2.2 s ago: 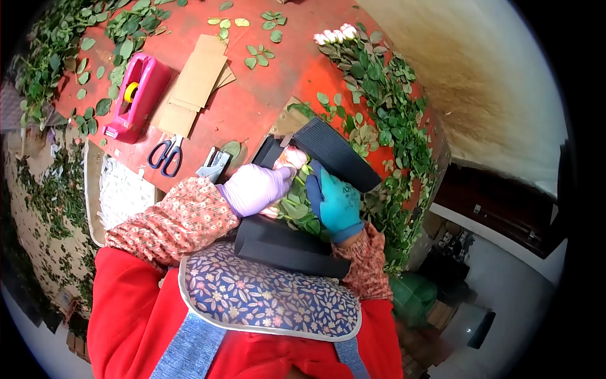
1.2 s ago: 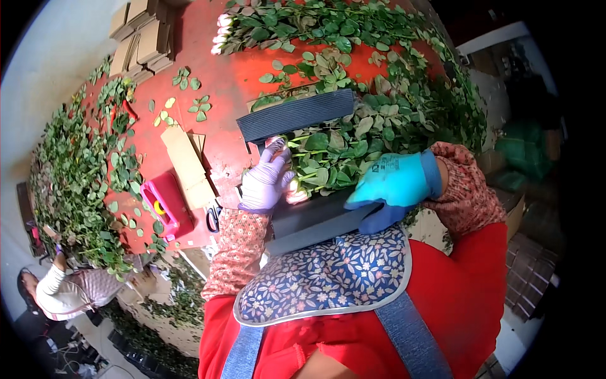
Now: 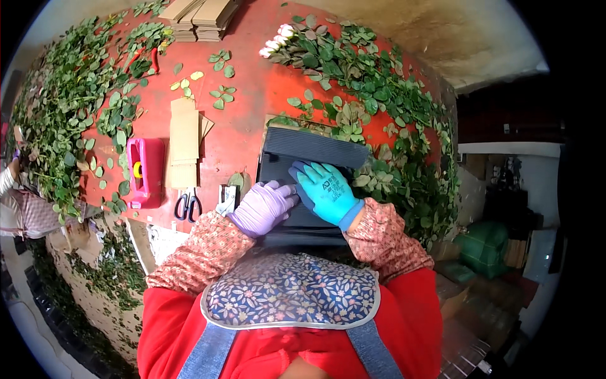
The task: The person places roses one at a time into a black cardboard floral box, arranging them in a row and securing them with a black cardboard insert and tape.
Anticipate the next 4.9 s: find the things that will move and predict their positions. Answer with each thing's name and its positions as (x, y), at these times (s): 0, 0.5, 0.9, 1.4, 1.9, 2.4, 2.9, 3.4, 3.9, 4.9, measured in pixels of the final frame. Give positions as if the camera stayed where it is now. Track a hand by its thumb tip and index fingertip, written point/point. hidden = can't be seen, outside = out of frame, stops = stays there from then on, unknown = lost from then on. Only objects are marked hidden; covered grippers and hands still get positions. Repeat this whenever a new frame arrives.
brown cardboard card: (185, 135) (185, 135) (184, 120) (165, 122) (295, 184) (285, 188) (285, 191) (293, 189) (290, 186) (285, 198)
bunch of pink roses with reddish leaves: (327, 57) (327, 57) (327, 57) (327, 57) (327, 57) (327, 57) (327, 57) (327, 57) (327, 57) (310, 58)
left hand: (285, 215)/(294, 200) (227, 169)/(230, 160) (196, 145)/(174, 128) (159, 144)/(158, 132) (281, 195)/(276, 185) (264, 186)/(253, 181) (270, 188)/(264, 179) (269, 192)/(261, 179) (276, 197)/(273, 170) (275, 213)/(269, 180)
right hand: (303, 190)/(296, 171) (300, 189)/(295, 169) (300, 190)/(295, 170) (299, 189)/(293, 170) (322, 191)/(313, 173) (291, 211)/(284, 174) (291, 214)/(284, 178) (297, 216)/(289, 180) (292, 215)/(285, 182) (332, 61)/(338, 57)

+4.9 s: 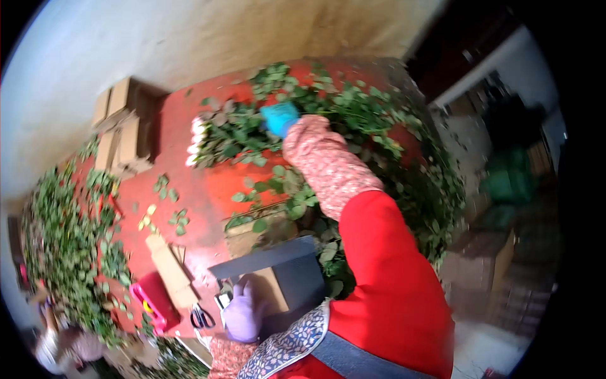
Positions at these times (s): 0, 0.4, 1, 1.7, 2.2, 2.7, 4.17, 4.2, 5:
smooth black wrapping sheet: (292, 288) (292, 288) (292, 288) (292, 288) (292, 288) (292, 288) (299, 331) (301, 329) (295, 327)
brown cardboard card: (266, 291) (264, 295) (265, 300) (262, 291) (252, 305) (179, 288) stops
bunch of pink roses with reddish leaves: (241, 133) (244, 129) (246, 129) (251, 123) stops
left hand: (266, 303)/(248, 280) (264, 306)/(249, 280) (262, 310)/(247, 286) (259, 307)/(236, 280) (246, 315)/(226, 284) (239, 297)/(218, 275) (282, 347)/(280, 342) stops
right hand: (263, 123)/(267, 114) (276, 106)/(267, 98) (280, 110)/(270, 99) (333, 208)/(331, 201) (341, 277)/(336, 263) (411, 238)/(404, 219) (307, 301)/(299, 282) (305, 300)/(297, 281) (334, 289)/(326, 269)

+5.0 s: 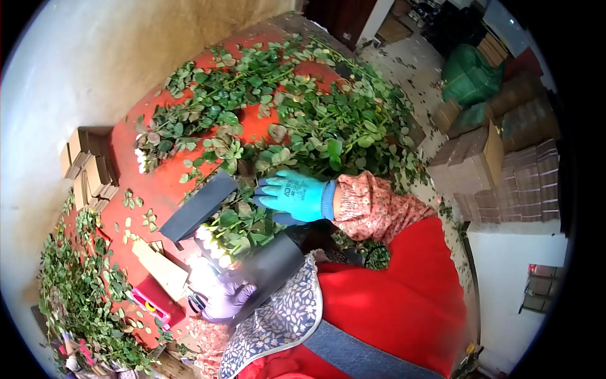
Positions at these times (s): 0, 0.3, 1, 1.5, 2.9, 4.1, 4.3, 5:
smooth black wrapping sheet: (268, 270) (264, 270) (281, 269) (281, 270) (271, 268) stops
single pink rose: hidden hidden hidden hidden hidden (191, 175) (192, 172) (150, 63)
left hand: (256, 286)/(252, 287) (260, 283)/(256, 282) (253, 280)/(251, 272) (247, 287)/(243, 272) (256, 280)/(254, 281) (255, 284)/(256, 287) stops
right hand: (279, 217)/(259, 201) (277, 219)/(258, 203) (283, 218)/(260, 204) (282, 220)/(263, 206) (221, 140)/(213, 123) (220, 158)/(206, 145) (217, 149)/(207, 141) (191, 51)/(191, 52)

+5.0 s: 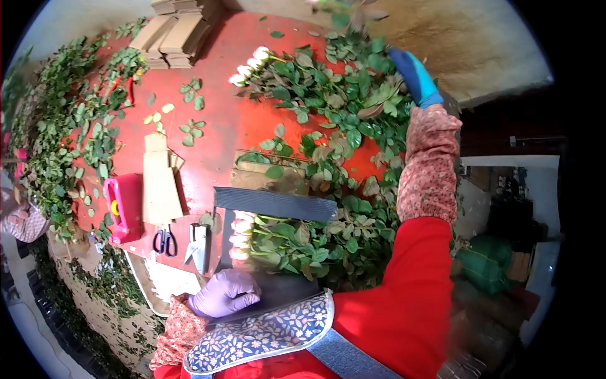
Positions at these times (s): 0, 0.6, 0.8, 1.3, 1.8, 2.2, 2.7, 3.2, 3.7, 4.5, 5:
bunch of pink roses with green leaves: (286, 245) (286, 245) (286, 245) (286, 245) (286, 245) (281, 242) (296, 240) (311, 237) (500, 246) (279, 135) (288, 137)
left hand: (259, 298)/(255, 297) (258, 297)/(254, 295) (257, 298)/(254, 296) (253, 304)/(251, 298) (255, 298)/(250, 295) (257, 301)/(255, 295) (257, 301)/(256, 296) (250, 255)/(254, 247) (252, 258)/(249, 250) (252, 268)/(254, 259) (254, 268)/(256, 257)
right hand: (391, 52)/(385, 50) (363, 66)/(363, 66) (330, 91)/(338, 80) (330, 283)/(333, 238) (330, 248)/(316, 214) (323, 248)/(313, 215) (343, 249)/(332, 224) (351, 245)/(341, 224) (446, 212)/(455, 190) (307, 157)/(302, 124) (274, 264)/(266, 248)

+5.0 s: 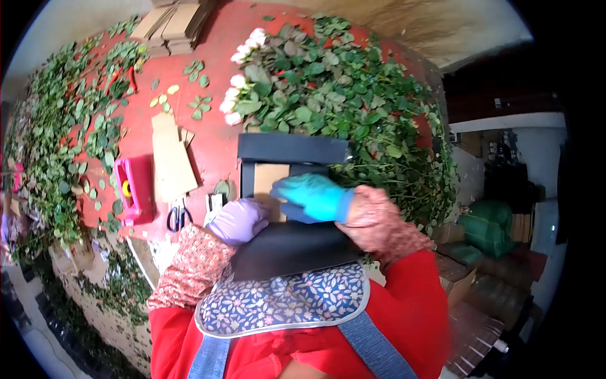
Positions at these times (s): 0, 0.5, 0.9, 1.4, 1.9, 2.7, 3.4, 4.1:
bunch of pink roses with reddish leaves: (298, 57) (298, 57) (288, 55) (296, 49) (336, 119) (315, 192) (305, 196) (305, 198)
left hand: (265, 224)/(265, 214) (266, 226)/(262, 219) (270, 229)/(268, 224) (269, 229)/(266, 222) (275, 222)/(266, 221) (234, 211)/(235, 195) (250, 204)/(255, 190) (251, 200)/(253, 188)
right hand: (285, 210)/(275, 195) (313, 71)/(322, 36) (316, 80)/(313, 52) (334, 61)/(325, 41) (408, 138)/(412, 105) (364, 199)/(356, 177) (363, 198)/(354, 174) (369, 198)/(358, 174)

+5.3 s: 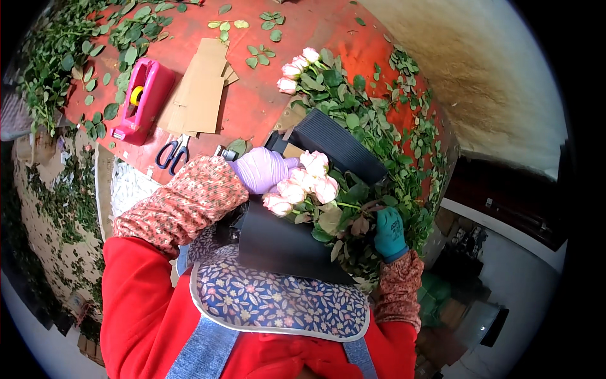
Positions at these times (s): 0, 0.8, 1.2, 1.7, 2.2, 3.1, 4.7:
bunch of pink roses with reddish leaves: (331, 201) (323, 197) (319, 196) (317, 190) (314, 189) (321, 184) (298, 197)
left hand: (282, 181)/(293, 165) (272, 168)/(284, 160) (275, 185)/(288, 170) (278, 187)/(292, 175) (276, 190)/(280, 181) (271, 196)/(276, 186) (268, 192)/(282, 187)
right hand: (374, 226)/(372, 211) (369, 217)/(363, 203) (362, 216)/(362, 195) (300, 215)/(300, 203) (296, 210)/(298, 210) (304, 193)/(305, 180) (303, 176)/(310, 159)

